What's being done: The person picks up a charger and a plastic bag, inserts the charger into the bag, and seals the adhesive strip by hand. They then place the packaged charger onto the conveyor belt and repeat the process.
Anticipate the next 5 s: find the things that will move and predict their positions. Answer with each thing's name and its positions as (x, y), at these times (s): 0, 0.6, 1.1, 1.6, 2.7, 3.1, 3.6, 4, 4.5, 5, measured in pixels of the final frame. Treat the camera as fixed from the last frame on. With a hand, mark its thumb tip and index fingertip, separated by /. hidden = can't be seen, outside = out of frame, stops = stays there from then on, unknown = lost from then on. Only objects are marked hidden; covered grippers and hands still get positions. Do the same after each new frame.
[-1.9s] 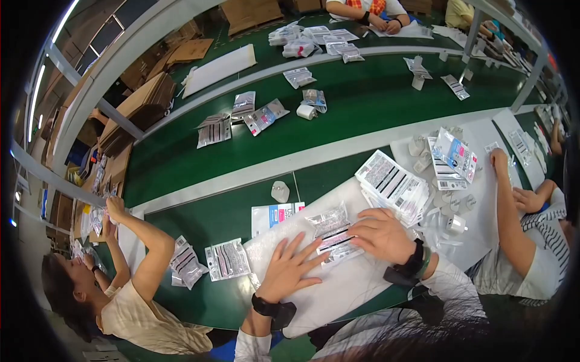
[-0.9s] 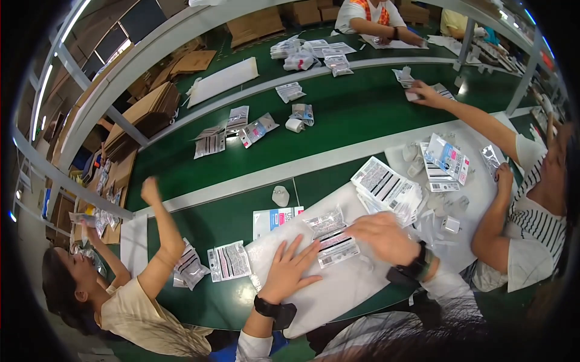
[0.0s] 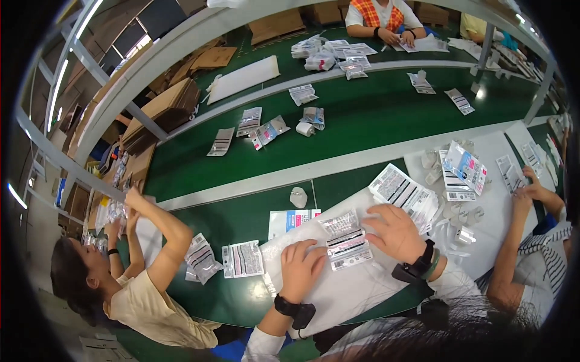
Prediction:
printed plastic bag: (345, 241) (275, 167) (244, 155) stops
printed plastic bag: (399, 189) (399, 189) (399, 189) (399, 189) (388, 244) (377, 257) (344, 249) stops
white charger: (305, 129) hidden hidden (331, 203) (344, 209) (349, 211) (349, 211) (349, 211) (349, 211) (349, 239)
left hand: (324, 259)/(325, 251) (328, 258)/(327, 247) (332, 264)/(330, 251) (319, 262)/(315, 243) (340, 260)/(346, 245) (376, 280)/(370, 261) (336, 264)/(335, 255) (341, 289)/(349, 280) (332, 275)/(340, 261) (341, 266)/(348, 254)
right hand: (367, 242)/(360, 219) (298, 159)/(291, 134) (299, 136)/(290, 131) (335, 217)/(325, 192) (369, 260)/(376, 252) (385, 242)/(382, 235) (372, 244)/(363, 234) (351, 262)/(333, 247) (362, 285)/(330, 242) (356, 223)/(340, 216)

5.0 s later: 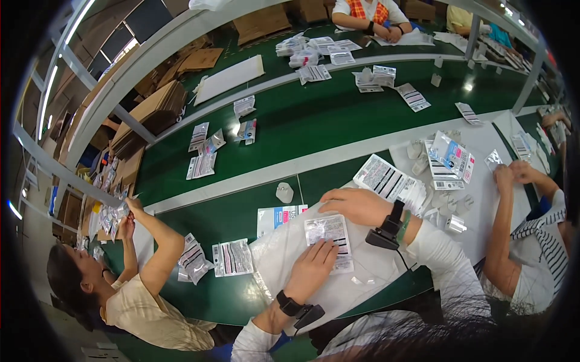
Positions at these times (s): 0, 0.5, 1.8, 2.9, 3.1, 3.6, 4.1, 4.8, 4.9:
printed plastic bag: (328, 243) (327, 238) (326, 230) (333, 242) (334, 242) (330, 237) (333, 238) (336, 242) (336, 242)
white charger: (334, 232) (335, 258) hidden hidden hidden hidden hidden hidden hidden
left hand: (328, 260)/(335, 247) (329, 252)/(333, 241) (328, 235)/(326, 228) (321, 277)/(322, 252) (318, 279)/(323, 255) (317, 282)/(321, 262) (319, 278)/(324, 259) (323, 281)/(323, 252) (325, 279)/(323, 249)
right hand: (340, 217)/(324, 210) (353, 272)/(343, 264) (342, 249)/(335, 240) (358, 256)/(346, 240) (359, 252)/(347, 239) (325, 273)/(327, 264) (368, 248)/(368, 246) (360, 235)/(343, 233) (361, 240)/(342, 236)

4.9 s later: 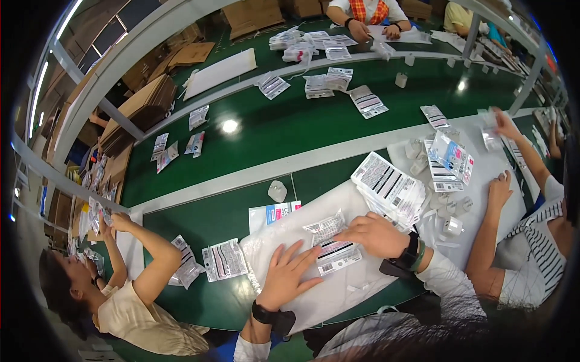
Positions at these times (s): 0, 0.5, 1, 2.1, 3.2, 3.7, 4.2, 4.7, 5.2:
printed plastic bag: (333, 243) (332, 243) (333, 244) (331, 243) (334, 110) stops
printed plastic bag: (318, 87) (318, 87) (318, 87) (318, 87) (318, 87) (318, 87) (271, 66) (402, 97) hidden
left hand: (321, 281)/(320, 251) (322, 264)/(319, 249) (321, 263)/(319, 247) (308, 259)/(307, 251) (307, 256)/(307, 249) (265, 147)/(263, 134) (236, 84)/(234, 87) (354, 130)/(353, 117) (339, 240)/(343, 231)
right hand: (359, 241)/(340, 237) (351, 261)/(342, 235) (375, 235)/(370, 229) (345, 235)/(331, 216) (382, 189)/(381, 175) (376, 210)/(377, 190) (374, 212)/(374, 191) (372, 206)/(372, 186) (377, 205)/(378, 188)

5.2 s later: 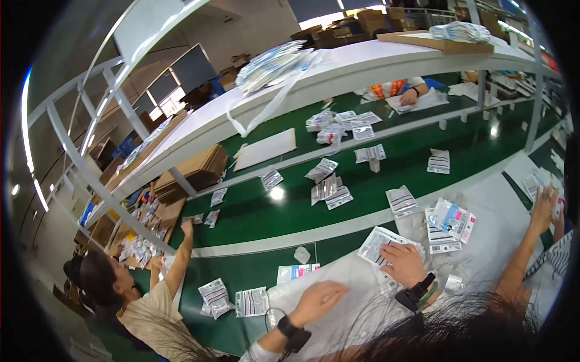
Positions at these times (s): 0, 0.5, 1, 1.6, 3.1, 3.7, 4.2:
printed plastic bag: (383, 248) (342, 277) (349, 282) (316, 290) (322, 287) (319, 285) (317, 281)
white charger: (302, 254) (302, 254) (302, 254) (302, 254) (313, 256) (332, 304) hidden
left hand: (341, 294)/(345, 288) (319, 307)/(321, 299) (358, 300)/(352, 292) (328, 305)/(332, 300) (326, 302)/(331, 291) (329, 298)/(330, 290) (324, 296)/(328, 287)
right hand: (383, 269)/(384, 254) (343, 297)/(344, 281) (368, 280)/(362, 262) (332, 289)/(322, 281) (322, 264)/(316, 249) (339, 311)/(334, 298) (332, 288)/(337, 277)

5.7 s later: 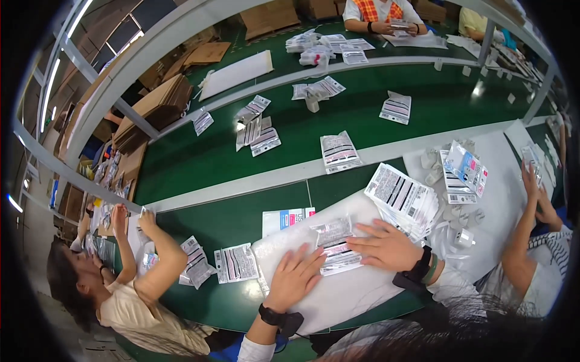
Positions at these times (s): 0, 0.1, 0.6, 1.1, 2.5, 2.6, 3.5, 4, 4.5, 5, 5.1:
printed plastic bag: (336, 244) (336, 244) (335, 241) (331, 248) (332, 248) (333, 249) (305, 137) stops
printed plastic bag: (398, 190) (398, 190) (398, 190) (398, 190) (398, 190) (398, 190) (387, 193) (338, 247) stops
left hand: (319, 278)/(324, 256) (318, 278)/(323, 256) (321, 283)/(326, 264) (321, 280)/(325, 255) (308, 259)/(308, 251) (307, 258)/(307, 250) (309, 257)/(311, 249) (345, 268)/(340, 250) (339, 285)/(345, 273) (332, 272)/(339, 258) (334, 266)/(339, 253)
right hand: (361, 262)/(351, 246) (362, 257)/(354, 243) (328, 274)/(330, 270) (431, 238)/(429, 231) (344, 237)/(335, 219) (342, 234)/(332, 216) (392, 204)/(395, 199) (349, 240)/(346, 234) (350, 262)/(330, 247) (357, 278)/(323, 240) (354, 275)/(322, 239)

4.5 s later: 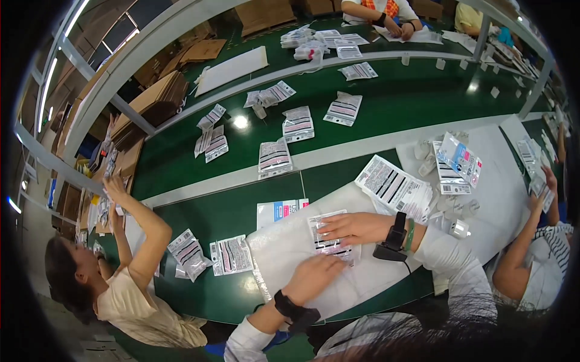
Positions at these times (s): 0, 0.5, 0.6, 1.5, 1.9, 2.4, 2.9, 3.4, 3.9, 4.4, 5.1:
white charger: (259, 111) (259, 111) (259, 111) (212, 144) (310, 254) (341, 257) hidden hidden hidden hidden hidden
left hand: (334, 277)/(340, 265) (327, 264)/(333, 250) (328, 258)/(334, 245) (344, 257)/(353, 240) (332, 253)/(339, 240) (334, 251)/(338, 243) (328, 251)/(337, 238) (322, 248)/(330, 233) (318, 235)/(319, 226) (315, 247)/(314, 231) (317, 276)/(320, 252)
right hand: (345, 254)/(324, 239) (351, 270)/(317, 232) (349, 267)/(316, 231) (261, 145)/(248, 135) (344, 261)/(333, 252) (351, 266)/(342, 251) (338, 247)/(339, 229) (343, 238)/(341, 225) (339, 243)/(335, 233) (344, 246)/(337, 234) (357, 251)/(342, 240)

